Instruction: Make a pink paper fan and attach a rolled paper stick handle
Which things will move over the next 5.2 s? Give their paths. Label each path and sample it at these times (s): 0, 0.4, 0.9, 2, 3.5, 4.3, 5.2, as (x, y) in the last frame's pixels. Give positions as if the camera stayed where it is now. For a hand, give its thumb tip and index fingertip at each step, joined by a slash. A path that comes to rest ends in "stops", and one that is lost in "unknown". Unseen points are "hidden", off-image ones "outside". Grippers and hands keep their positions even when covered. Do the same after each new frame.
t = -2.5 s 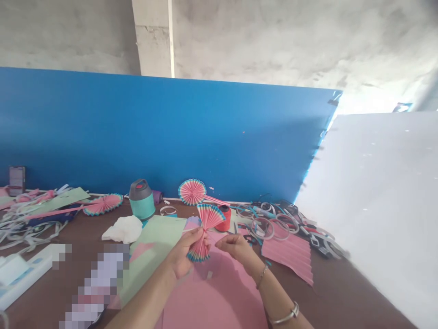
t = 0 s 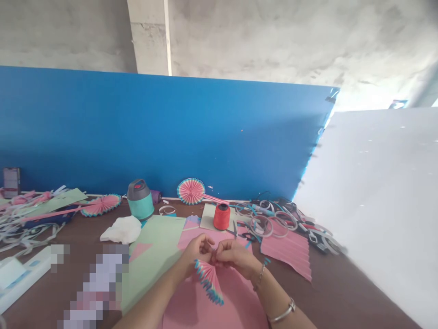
pink pleated paper fan with blue edges: (209, 276) (207, 291) (211, 275) (209, 275) (214, 242) (212, 250) (214, 252)
left hand: (214, 257)/(212, 244) (212, 248)/(210, 238) (209, 240)/(206, 235) (208, 238)/(208, 234) (197, 249)/(202, 248) (207, 247)/(215, 247) (214, 243)/(214, 248)
right hand: (219, 258)/(222, 259) (216, 265)/(218, 262) (216, 256)/(216, 256) (207, 252)/(210, 260) (220, 239)/(220, 241) (217, 247)/(206, 244) (217, 245)/(208, 244)

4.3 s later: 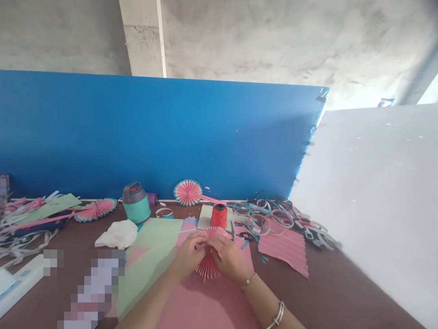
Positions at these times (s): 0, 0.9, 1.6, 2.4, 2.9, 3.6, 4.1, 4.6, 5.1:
pink pleated paper fan with blue edges: (210, 251) (212, 253) (210, 254) (209, 250) (208, 252) (208, 247) (209, 252) (203, 257) (203, 258)
left hand: (205, 249)/(213, 248) (212, 244)/(212, 250) (210, 244)/(207, 250) (206, 242)/(204, 247) (205, 248)/(202, 250) (203, 244)/(198, 247) (202, 241)/(199, 251) stops
right hand: (215, 248)/(204, 246) (215, 245)/(206, 245) (214, 245)/(207, 248) (213, 244)/(207, 247) (214, 248)/(206, 250) (215, 237)/(214, 245) (214, 240)/(212, 248) (209, 251)/(202, 259) (209, 251)/(205, 259)

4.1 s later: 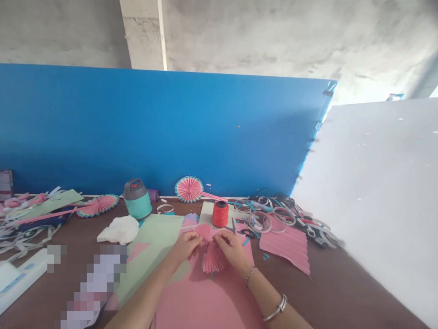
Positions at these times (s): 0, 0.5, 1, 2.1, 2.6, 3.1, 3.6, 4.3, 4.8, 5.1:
pink pleated paper fan with blue edges: (209, 248) (204, 253) (204, 254) (204, 253) (204, 254) (205, 255) (204, 255) (211, 256) (217, 264) (209, 255)
right hand: (215, 236)/(213, 244) (209, 247)/(203, 255) (210, 247)/(206, 255) (213, 249)/(208, 256) (214, 245)/(209, 251) (213, 244)/(208, 250) (221, 251)/(218, 255) (209, 239)/(204, 248) (214, 225)/(211, 229) (239, 237)/(243, 232)

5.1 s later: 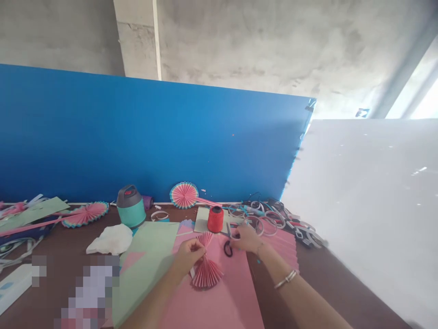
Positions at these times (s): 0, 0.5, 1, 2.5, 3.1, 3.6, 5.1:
pink pleated paper fan with blue edges: (205, 261) (198, 254) (202, 257) (206, 265) (205, 264) (205, 264) (206, 252)
black-handled scissors: (230, 240) (241, 237) hidden (217, 259) (239, 252) (251, 254) (254, 256)
left hand: (206, 248)/(202, 252) (198, 244)/(197, 248) (200, 247)/(201, 251) (204, 251)/(203, 254) (202, 239)/(205, 241) (192, 251)/(209, 244) (204, 251)/(207, 258)
right hand: (233, 242)/(237, 237) (246, 240)/(241, 230) unknown

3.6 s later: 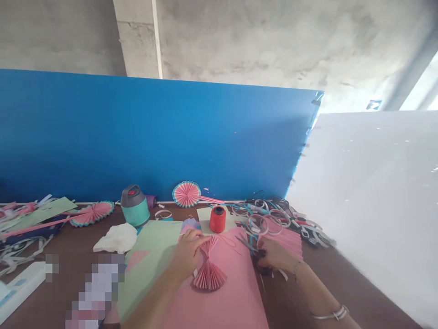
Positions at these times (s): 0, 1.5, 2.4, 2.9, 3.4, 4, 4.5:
pink pleated paper fan with blue edges: (208, 262) (209, 251) (210, 245) (212, 252) (213, 250) (209, 243) (207, 244)
left hand: (195, 250)/(212, 243) (207, 250)/(210, 257) (209, 244)/(208, 254) (219, 249)/(217, 260) (215, 249)/(212, 253) (209, 243)/(209, 243) (209, 246)/(210, 242)
right hand: (265, 263)/(260, 251) (216, 250)/(213, 254) (215, 242)/(218, 234) unknown

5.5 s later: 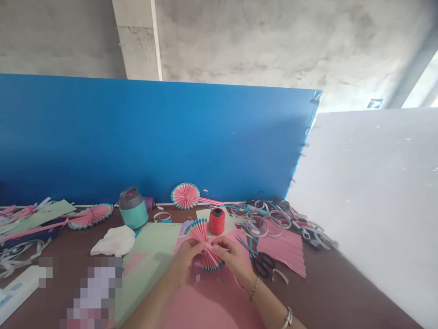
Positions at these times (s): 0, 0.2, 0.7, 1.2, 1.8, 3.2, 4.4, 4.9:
pink pleated paper fan with blue edges: (207, 245) (206, 248) (209, 253) (211, 253) (207, 251) (208, 241) stops
left hand: (207, 241)/(209, 243) (208, 242)/(209, 247) (211, 244)/(210, 253) (209, 244)/(208, 252) (207, 239)/(207, 246) (211, 245)/(211, 246) (204, 250)/(206, 240) (196, 232)/(198, 236)
right hand: (212, 248)/(212, 250) (211, 252)/(210, 255) (208, 254)/(207, 257) (212, 257)/(210, 257) (215, 253)/(215, 260) (213, 252)/(212, 251) (216, 247)/(217, 246) (221, 241)/(219, 237)

